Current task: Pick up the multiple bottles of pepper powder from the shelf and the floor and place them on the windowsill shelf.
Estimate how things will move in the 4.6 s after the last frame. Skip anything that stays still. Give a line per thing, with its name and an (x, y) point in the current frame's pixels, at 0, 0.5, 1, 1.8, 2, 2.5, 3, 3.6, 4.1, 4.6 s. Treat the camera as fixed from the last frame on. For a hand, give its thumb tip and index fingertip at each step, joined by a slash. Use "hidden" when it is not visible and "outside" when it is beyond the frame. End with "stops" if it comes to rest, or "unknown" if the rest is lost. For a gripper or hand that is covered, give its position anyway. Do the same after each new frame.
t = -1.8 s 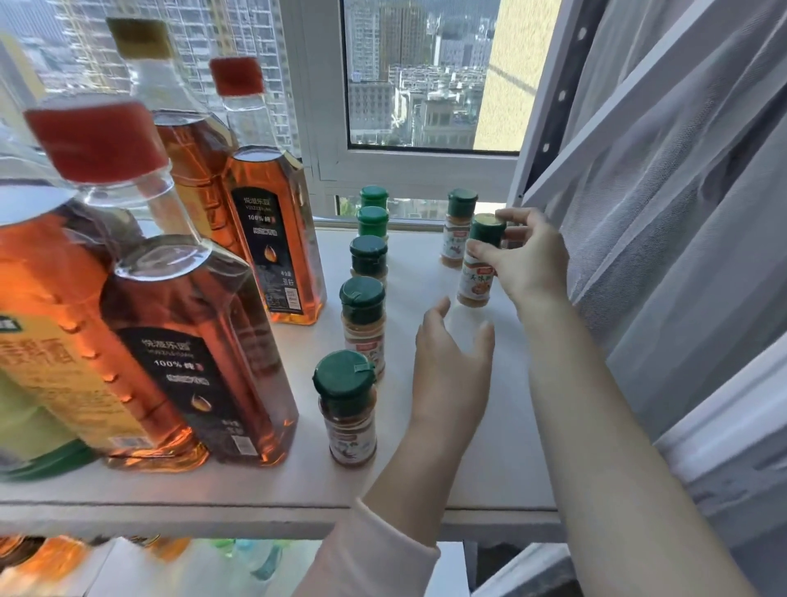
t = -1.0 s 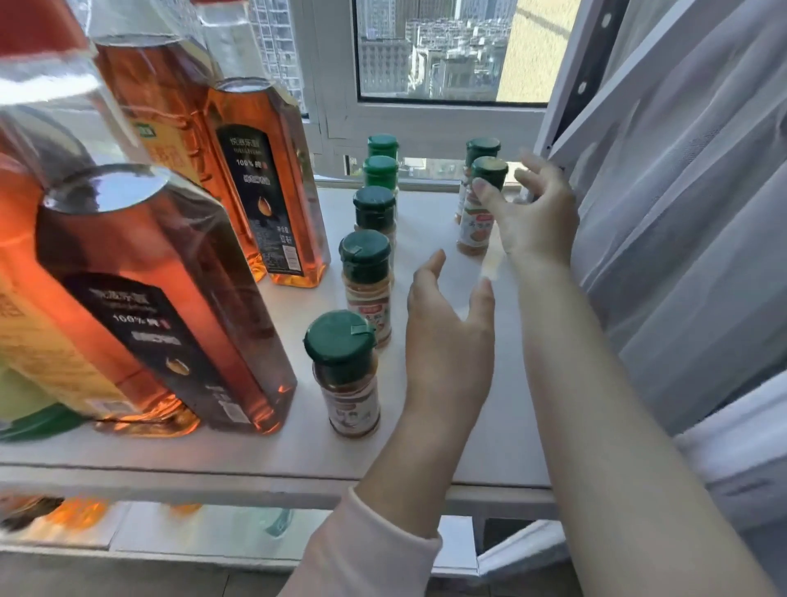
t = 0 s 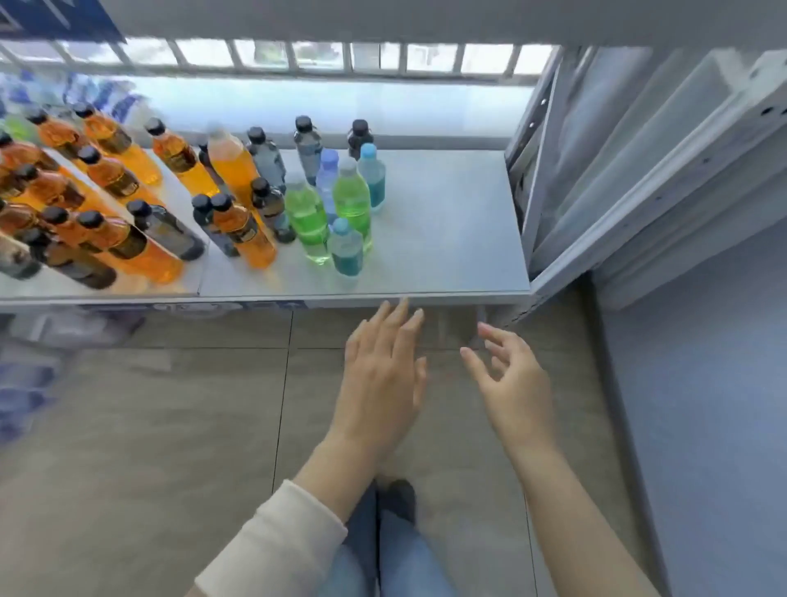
green-capped spice jar: hidden (393, 378) (393, 378) (396, 382) (404, 386) (477, 399) (725, 288) outside outside outside
green-capped spice jar: hidden (360, 364) (360, 364) (362, 372) (362, 378) (391, 368) (611, 250) outside outside outside
left hand: (421, 361)/(420, 317) (365, 427)/(363, 405) (355, 377)/(355, 358) (364, 380)/(361, 370) (366, 383)/(361, 375) (404, 375)/(391, 357) (632, 301)/(602, 240) outside outside outside
right hand: (459, 350)/(471, 326) (412, 427)/(421, 410) (399, 390)/(407, 376) (392, 387)/(396, 380) (398, 390)/(401, 384) (467, 416)/(467, 390) (748, 317)/(695, 275) outside outside outside

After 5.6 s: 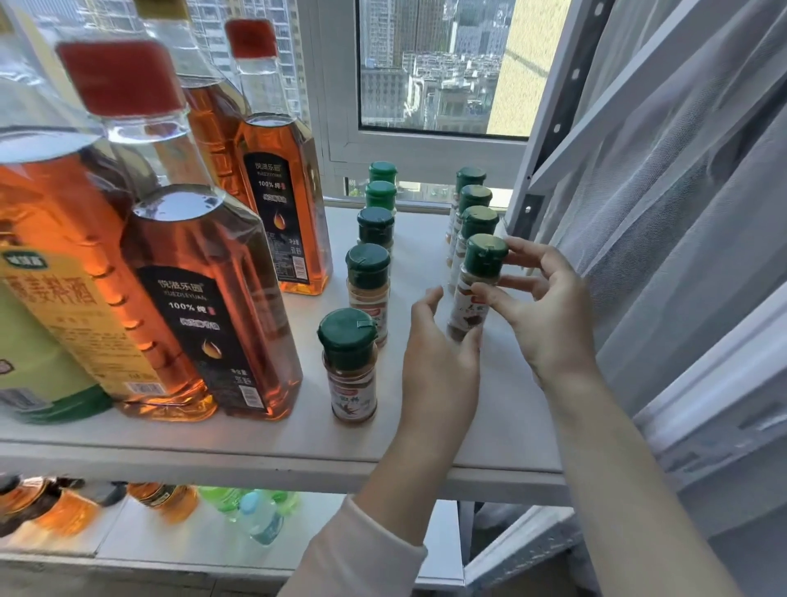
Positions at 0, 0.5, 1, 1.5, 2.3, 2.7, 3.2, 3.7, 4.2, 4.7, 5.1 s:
green-capped spice jar: hidden hidden hidden hidden outside outside outside outside outside (507, 358) (499, 351)
green-capped spice jar: (350, 366) (350, 366) (350, 366) (350, 366) (350, 366) (350, 366) (350, 366) (350, 366) (350, 366) (350, 366) (372, 360)
left hand: (476, 328)/(441, 281) (478, 364)/(447, 305) outside outside outside outside outside outside outside/(273, 575) (353, 437)/(322, 352) (390, 401)/(352, 344)
right hand: (468, 285)/(499, 238) (479, 327)/(532, 269) outside outside outside outside outside outside outside (460, 401)/(503, 356) (449, 395)/(494, 351)

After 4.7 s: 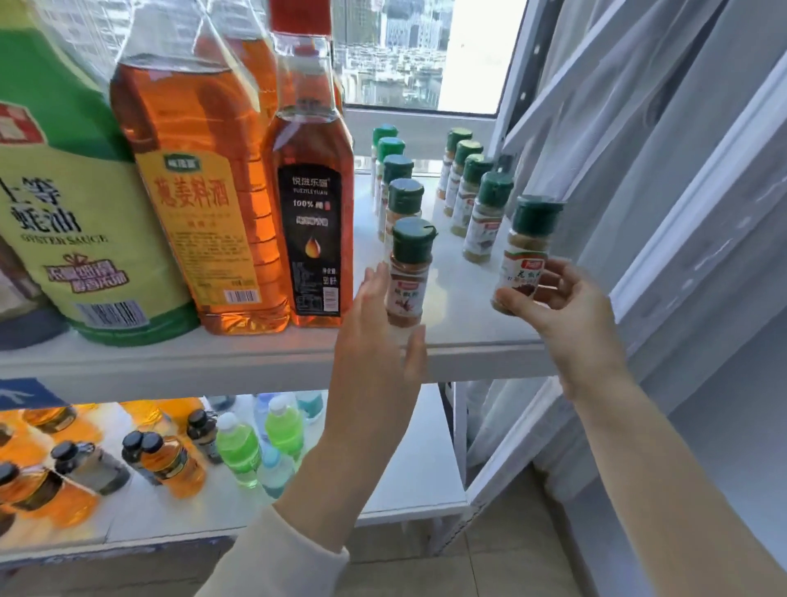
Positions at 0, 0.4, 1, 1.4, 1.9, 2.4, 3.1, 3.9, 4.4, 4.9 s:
green-capped spice jar: (469, 197) (469, 197) (469, 197) (469, 197) (469, 197) (469, 197) (471, 190) (482, 186) (487, 180) (487, 180)
green-capped spice jar: (408, 272) (418, 272) (461, 264) stops
green-capped spice jar: (402, 207) (402, 207) (402, 207) (400, 217) (426, 221) (453, 210) stops
green-capped spice jar: (395, 176) (395, 176) (395, 176) (395, 176) (395, 176) (395, 176) (395, 190) (444, 178) stops
bright green-capped spice jar: (389, 153) (389, 153) (389, 153) (389, 153) (389, 153) (389, 153) (389, 153) (389, 153) (389, 153) (408, 168)
left hand: (418, 323)/(387, 258) (434, 303)/(399, 261) (481, 303)/(444, 253) (414, 222)/(371, 191) (438, 235)/(417, 201) (455, 232)/(444, 196) (407, 202)/(379, 186) (435, 201)/(431, 184) (384, 164)/(367, 158) (385, 144)/(398, 157)
right hand: (494, 291)/(522, 255) (477, 298)/(508, 262) (490, 288)/(508, 250) (533, 130)/(531, 123) (484, 197)/(480, 171) (488, 195)/(484, 172) (468, 170)/(471, 154) (479, 172)/(483, 158) (478, 115)/(494, 119) (461, 118)/(479, 137)

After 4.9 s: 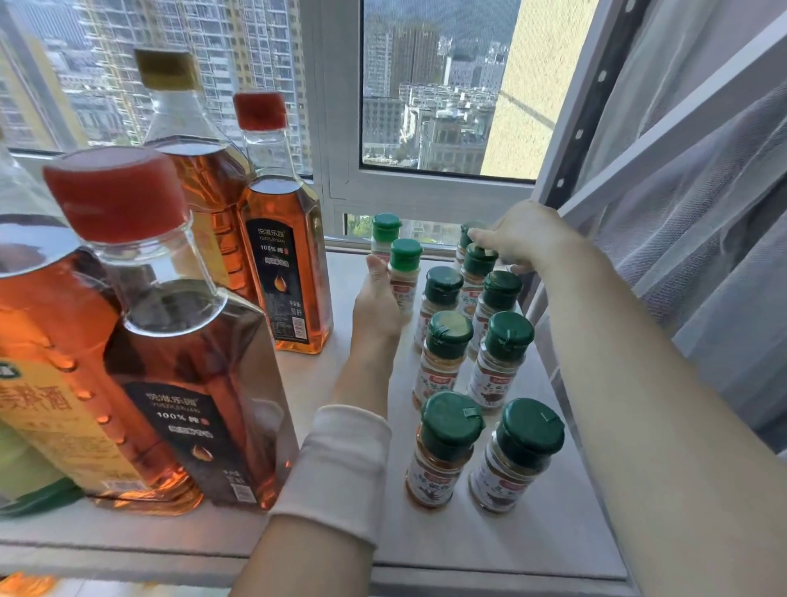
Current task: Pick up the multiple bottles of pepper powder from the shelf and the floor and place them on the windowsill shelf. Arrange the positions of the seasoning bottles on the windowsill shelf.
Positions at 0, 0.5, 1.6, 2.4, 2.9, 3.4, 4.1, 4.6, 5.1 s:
green-capped spice jar: (476, 273) (476, 272) (476, 276) (478, 276) (482, 274) (490, 283) (490, 283) (490, 283) hidden
green-capped spice jar: (441, 449) (441, 449) (441, 449) (441, 449) (441, 449) (441, 449) (441, 440) (459, 454) (459, 454)
bright green-capped spice jar: (402, 275) (423, 270) (424, 268) (430, 262) (432, 260) (433, 269) stops
bright green-capped spice jar: (385, 236) (385, 242) (426, 233) (433, 233) stops
left hand: (372, 251)/(395, 255) (376, 250)/(398, 255) (376, 228)/(411, 243) (399, 233)/(437, 252) (390, 235)/(411, 248) (348, 322)/(382, 299) (450, 486)/(433, 433) (478, 513)/(414, 421) unknown
right hand: (468, 222)/(495, 239) (467, 239)/(488, 231) (481, 179)/(498, 192) (467, 252)/(481, 242) (479, 230)/(499, 231) (598, 317)/(564, 293) (493, 487)/(519, 440) (514, 508)/(561, 433) (359, 191)/(394, 174)

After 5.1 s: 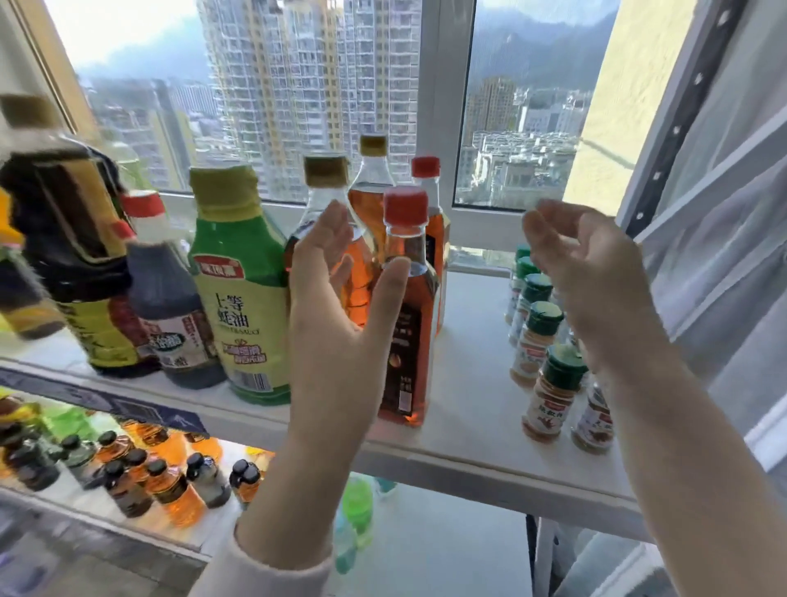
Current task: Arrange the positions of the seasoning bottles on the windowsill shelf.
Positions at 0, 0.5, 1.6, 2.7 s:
red-capped oil bottle with black label: (408, 338) (407, 337) (473, 346) (472, 345)
red-capped oil bottle with black label: (435, 246) (435, 252) (487, 252) (494, 251)
left hand: (409, 250)/(346, 203) (432, 189)/(426, 184) (531, 194)/(509, 195) (520, 259)/(521, 242)
right hand: (520, 207)/(528, 202) (409, 191)/(432, 190) (465, 211)/(471, 204) (468, 197)/(465, 200)

